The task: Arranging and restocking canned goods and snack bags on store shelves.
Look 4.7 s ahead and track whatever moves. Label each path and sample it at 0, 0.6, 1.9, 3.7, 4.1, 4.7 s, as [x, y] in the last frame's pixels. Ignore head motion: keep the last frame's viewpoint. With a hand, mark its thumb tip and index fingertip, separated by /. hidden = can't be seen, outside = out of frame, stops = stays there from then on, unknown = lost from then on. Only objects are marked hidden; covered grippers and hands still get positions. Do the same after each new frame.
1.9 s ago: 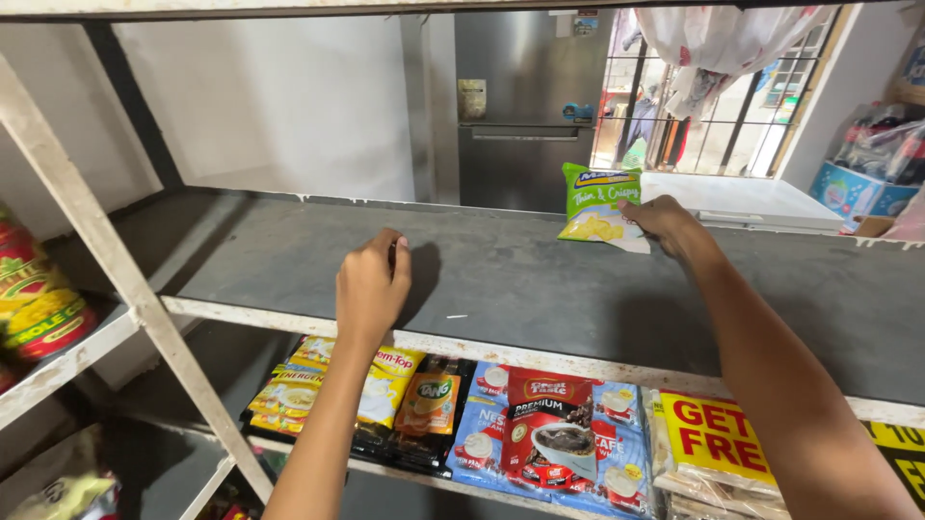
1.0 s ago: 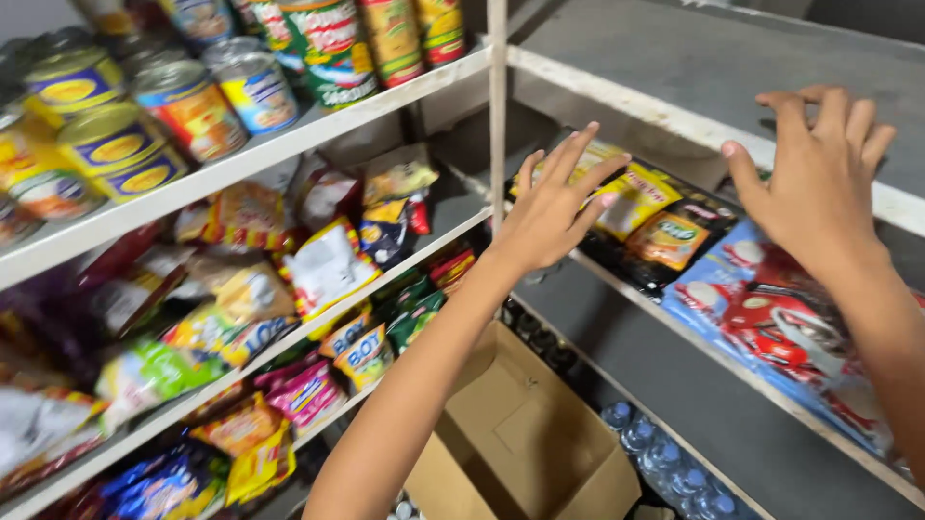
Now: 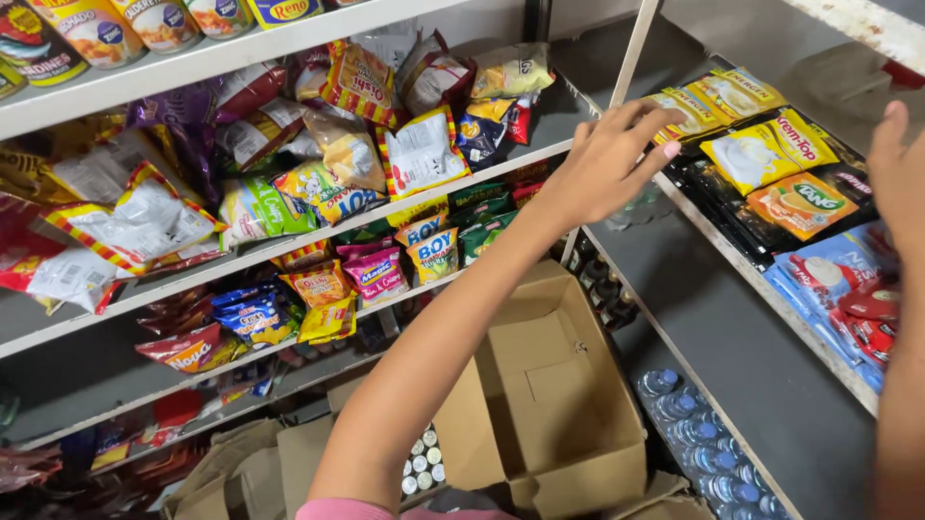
left hand: [675, 149]/[682, 114] [768, 153]/[783, 108] [789, 149]/[845, 73] [617, 134]/[627, 84] [453, 15]/outside [389, 101]/[389, 70]
right hand: [886, 137]/[908, 146] [893, 108]/outside [893, 118]/outside unknown

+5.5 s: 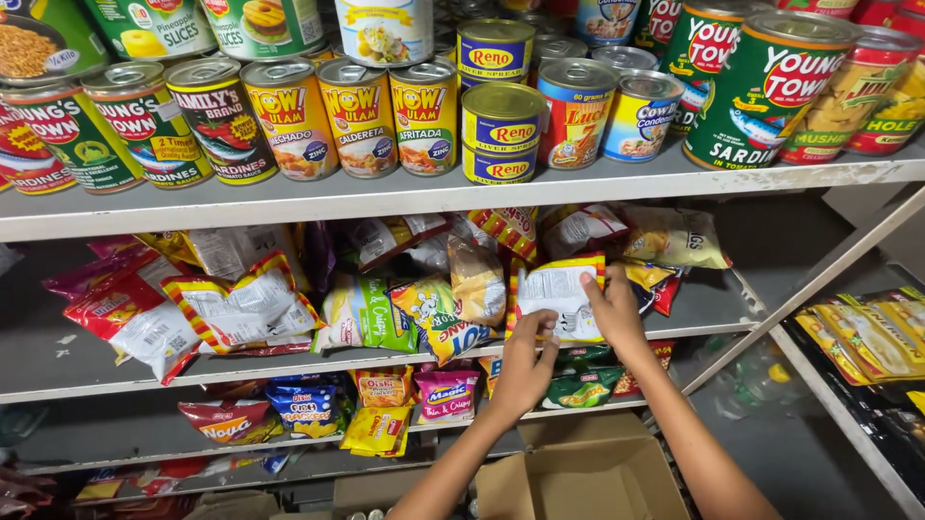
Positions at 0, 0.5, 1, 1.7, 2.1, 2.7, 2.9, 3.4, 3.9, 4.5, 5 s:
Oishi Prawn Crackers bag: [558, 300] [593, 353] [547, 358] [504, 382] [512, 356] [901, 493] outside outside outside hidden hidden
Oishi Prawn Crackers bag: [506, 231] [506, 231] [506, 231] [522, 232] [622, 291] outside outside outside outside hidden hidden
left hand: [555, 339]/[554, 316] [553, 310]/[579, 322] [541, 347]/[542, 331] [476, 366]/[457, 330] [513, 370]/[516, 342] outside outside outside outside unknown
right hand: [581, 276]/[594, 277] [601, 415]/[590, 401] [580, 443]/[573, 424] [533, 256]/[519, 206] [661, 331]/[671, 282] outside outside outside outside unknown

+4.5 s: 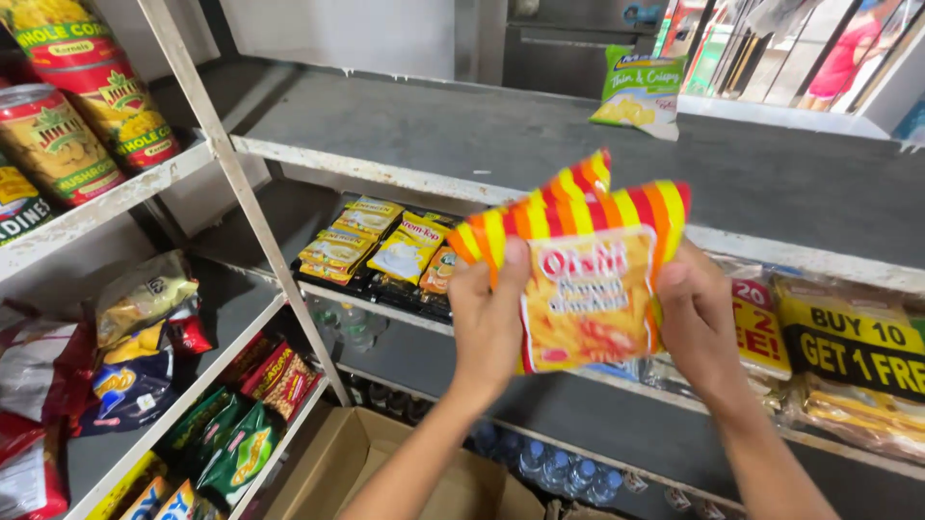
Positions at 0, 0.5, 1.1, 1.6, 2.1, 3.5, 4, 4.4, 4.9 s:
Oishi Prawn Crackers bag: [571, 185] [588, 38] outside [535, 58] [534, 71] [670, 100] [661, 111] [665, 111] [657, 111]
Oishi Prawn Crackers bag: [585, 285] [600, 139] [565, 66] [664, 83] [658, 98] hidden [637, 37] [637, 37] hidden
left hand: [520, 247]/[542, 252] [546, 86]/[553, 97] outside/[540, 28] [536, 53]/[534, 21] [532, 60]/[535, 33] [661, 75]/[642, 44] [672, 114]/[625, 59] [673, 135]/[622, 71] [626, 96]/[589, 79]
right hand: [660, 272]/[634, 266] [650, 125]/[636, 117] [608, 91]/[604, 94] [698, 95]/[698, 106] [693, 108]/[694, 121] [710, 47]/[717, 57] [698, 65]/[704, 78] [704, 64]/[720, 74] [722, 52]/[752, 33]

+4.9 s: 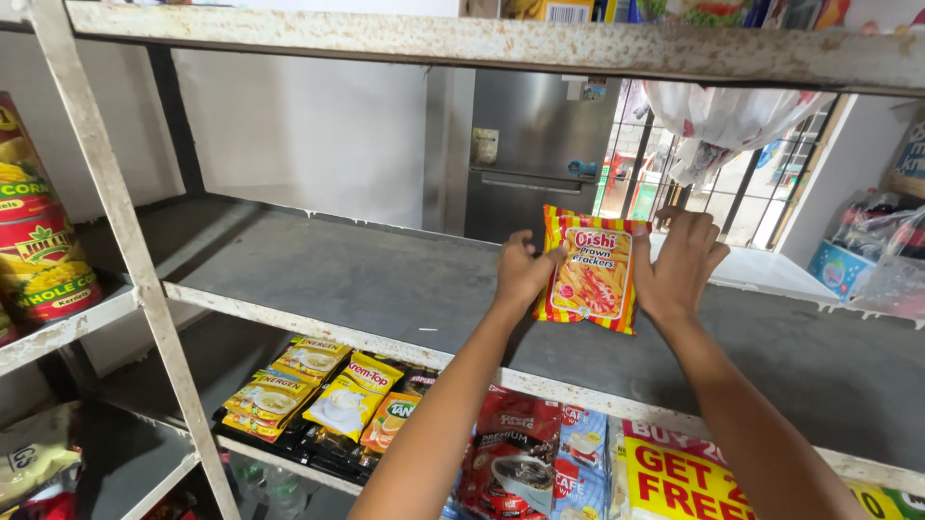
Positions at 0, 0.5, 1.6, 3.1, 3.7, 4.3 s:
left hand: [562, 255]/[528, 236] [550, 310]/[535, 301] [554, 300]/[530, 284] outside outside outside
right hand: [639, 229]/[662, 215] [552, 208]/[556, 211] [561, 180]/[567, 180] outside outside outside

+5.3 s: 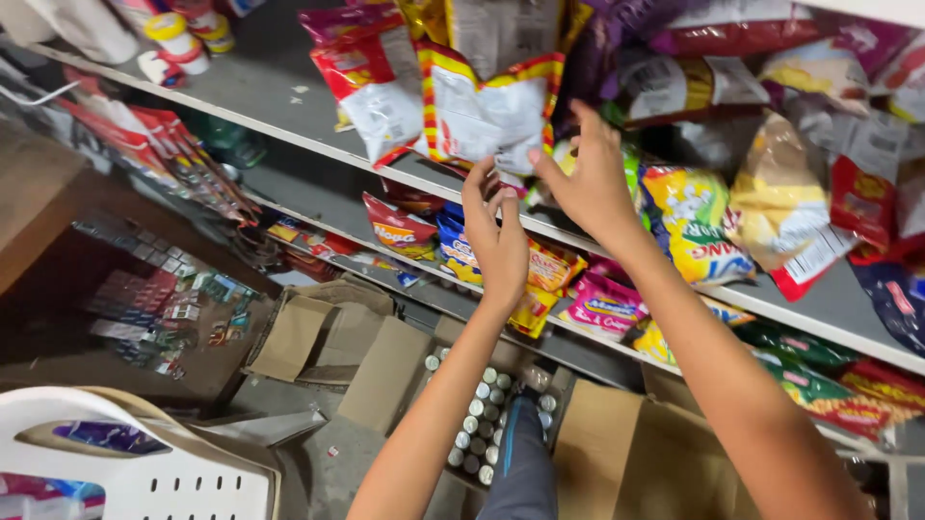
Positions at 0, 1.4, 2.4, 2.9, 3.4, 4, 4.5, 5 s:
Oishi Prawn Crackers bag: [488, 113] [462, 280] [409, 369] [370, 331] [457, 327] [611, 415] outside outside
Oishi Prawn Crackers bag: [502, 29] [502, 29] [490, 14] [464, 122] [541, 377] outside outside outside
left hand: [512, 194]/[493, 160] [398, 238]/[419, 227] [383, 355]/[376, 333] [369, 338]/[351, 313] [421, 354]/[438, 309] outside/[583, 392] outside/[800, 510] outside
right hand: [538, 156]/[573, 104] [525, 311]/[536, 251] [476, 104]/[471, 26] [531, 121]/[513, 87] [572, 311]/[543, 298] [734, 452]/[723, 410] outside outside

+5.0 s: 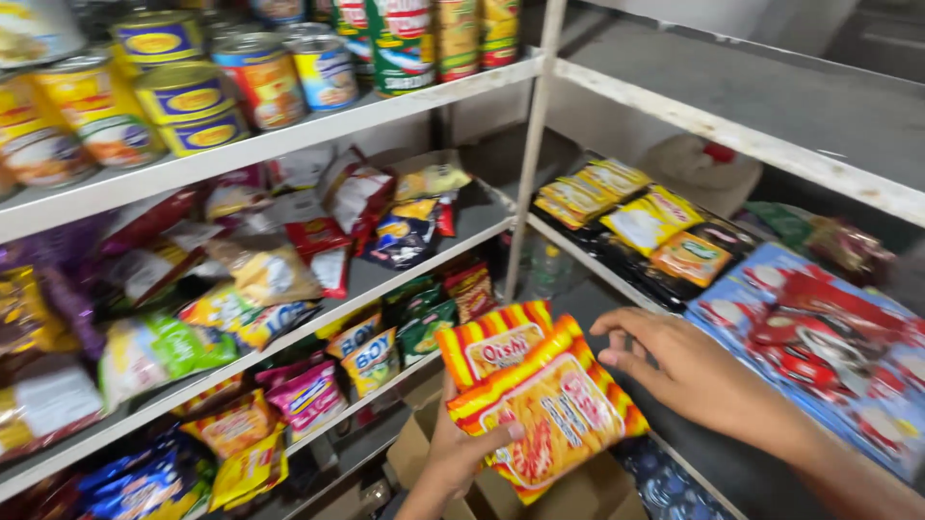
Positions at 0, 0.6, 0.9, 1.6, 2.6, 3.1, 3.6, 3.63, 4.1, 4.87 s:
Oishi Prawn Crackers bag: [494, 347] [650, 364] [788, 349] [896, 223] outside outside outside outside outside outside
Oishi Prawn Crackers bag: [549, 416] outside outside outside outside outside outside stops
left hand: [522, 435]/[482, 354] [650, 401]/[639, 334] [815, 485]/[755, 349] outside/[843, 220] outside outside outside outside outside outside
right hand: [608, 369]/[597, 341] [880, 390]/[892, 382] [901, 415]/[910, 415] outside outside outside outside outside outside outside

